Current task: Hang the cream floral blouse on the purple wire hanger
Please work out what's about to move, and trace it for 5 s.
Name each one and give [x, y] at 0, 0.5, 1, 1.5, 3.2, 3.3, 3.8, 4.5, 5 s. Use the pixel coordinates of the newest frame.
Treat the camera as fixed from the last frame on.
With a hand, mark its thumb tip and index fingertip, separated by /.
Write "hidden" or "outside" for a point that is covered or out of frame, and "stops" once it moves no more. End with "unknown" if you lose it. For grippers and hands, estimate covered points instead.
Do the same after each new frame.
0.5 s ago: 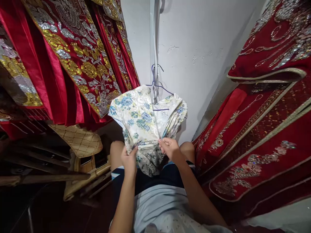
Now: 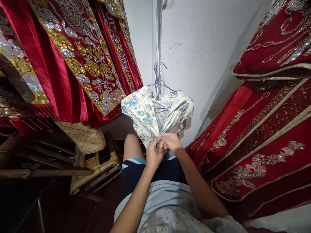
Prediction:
cream floral blouse: [155, 120] [155, 123] [156, 125] [159, 124] [156, 130] [156, 131] [160, 122] [164, 114] [125, 159]
purple wire hanger: [159, 88] [159, 88] [159, 88] [159, 88] [169, 91] [169, 91] [159, 81] [154, 70] [121, 113]
left hand: [161, 148]/[162, 148] [158, 139]/[161, 139] [142, 80]/[142, 84] [130, 119]/[132, 123] [140, 97]/[142, 92] [143, 94]/[144, 90] [132, 86]/[130, 91] [137, 87]/[136, 90] [143, 108]/[136, 104]
right hand: [158, 136]/[157, 140] [157, 94]/[156, 99] [158, 107]/[160, 111] [165, 128]/[166, 134] unknown

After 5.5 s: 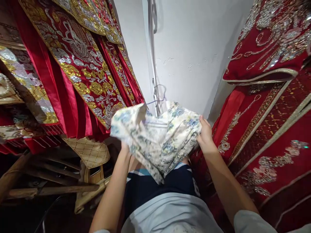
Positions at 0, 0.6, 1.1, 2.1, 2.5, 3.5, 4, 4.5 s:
cream floral blouse: [158, 139] [157, 135] [156, 134] [154, 128] [155, 130] [157, 124] [165, 148] [162, 164]
left hand: [134, 125]/[146, 127] [143, 151]/[142, 148] [150, 157]/[147, 154] [162, 147]/[162, 146] [161, 153]/[161, 157] [121, 104]/[126, 106] [143, 138]/[146, 140] [153, 141]/[159, 136]
right hand: [200, 114]/[197, 118] [196, 109]/[192, 110] [167, 141]/[167, 147] [159, 144]/[163, 149] [160, 103]/[162, 105] [159, 129]/[161, 132] [175, 133]/[176, 140] [159, 149]/[156, 150]

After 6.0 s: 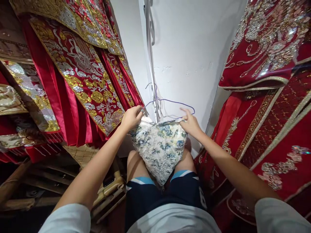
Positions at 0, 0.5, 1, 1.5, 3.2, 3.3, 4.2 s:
cream floral blouse: [160, 146] [165, 140] [162, 137] [161, 135] [152, 140] [153, 138] [154, 138]
purple wire hanger: [163, 107] [157, 100] [156, 102] [157, 95] [155, 103] stops
left hand: [142, 112]/[145, 112] [135, 106]/[135, 109] [138, 110]/[136, 114] [146, 99]/[146, 102] unknown
right hand: [179, 122]/[178, 111] [181, 107]/[180, 111] unknown

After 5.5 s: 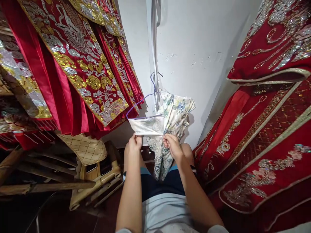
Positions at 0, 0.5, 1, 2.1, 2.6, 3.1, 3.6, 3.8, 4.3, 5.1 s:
cream floral blouse: [164, 128] [163, 153] [164, 158] [155, 138] [160, 133] [159, 131] [156, 126] [129, 160] [128, 169] [160, 131]
purple wire hanger: [151, 102] [151, 102] [151, 102] [163, 100] [155, 93] [155, 93] [124, 86] [119, 113] [126, 133] [173, 91]
right hand: [163, 136]/[165, 141] [166, 135]/[163, 141] [166, 141]/[165, 141] [172, 117]/[169, 115] [186, 102]/[186, 101] [188, 104]/[183, 106] [187, 88]/[173, 98] [163, 116]/[158, 111] [178, 127]/[177, 133] [208, 103]/[204, 106]

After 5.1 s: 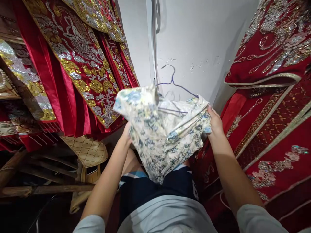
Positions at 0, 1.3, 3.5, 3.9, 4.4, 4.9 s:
cream floral blouse: [160, 133] [157, 134] [161, 136] [165, 154] [165, 162] [147, 148]
purple wire hanger: [173, 94] [154, 105] stops
left hand: [134, 112]/[145, 116] [157, 151]/[154, 147] [134, 127]/[139, 129] [154, 132]/[155, 134] [156, 152]/[162, 154] [133, 143]/[128, 147]
right hand: [207, 105]/[203, 108] [163, 138]/[167, 145] [168, 136]/[170, 141] [172, 133]/[171, 139] [163, 153]/[160, 148] [162, 116]/[161, 116]

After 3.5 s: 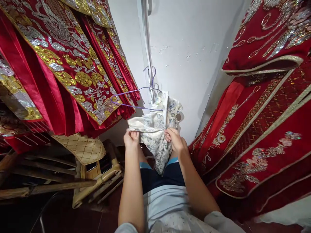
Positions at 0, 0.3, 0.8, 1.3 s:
cream floral blouse: [158, 129] [162, 147] [162, 156] [145, 143]
left hand: [129, 122]/[135, 124] [150, 126]/[151, 128] [153, 146]/[160, 147] [129, 139]/[125, 143]
right hand: [164, 130]/[167, 135] [169, 126]/[168, 133] [160, 147]/[157, 142] [158, 110]/[157, 110]

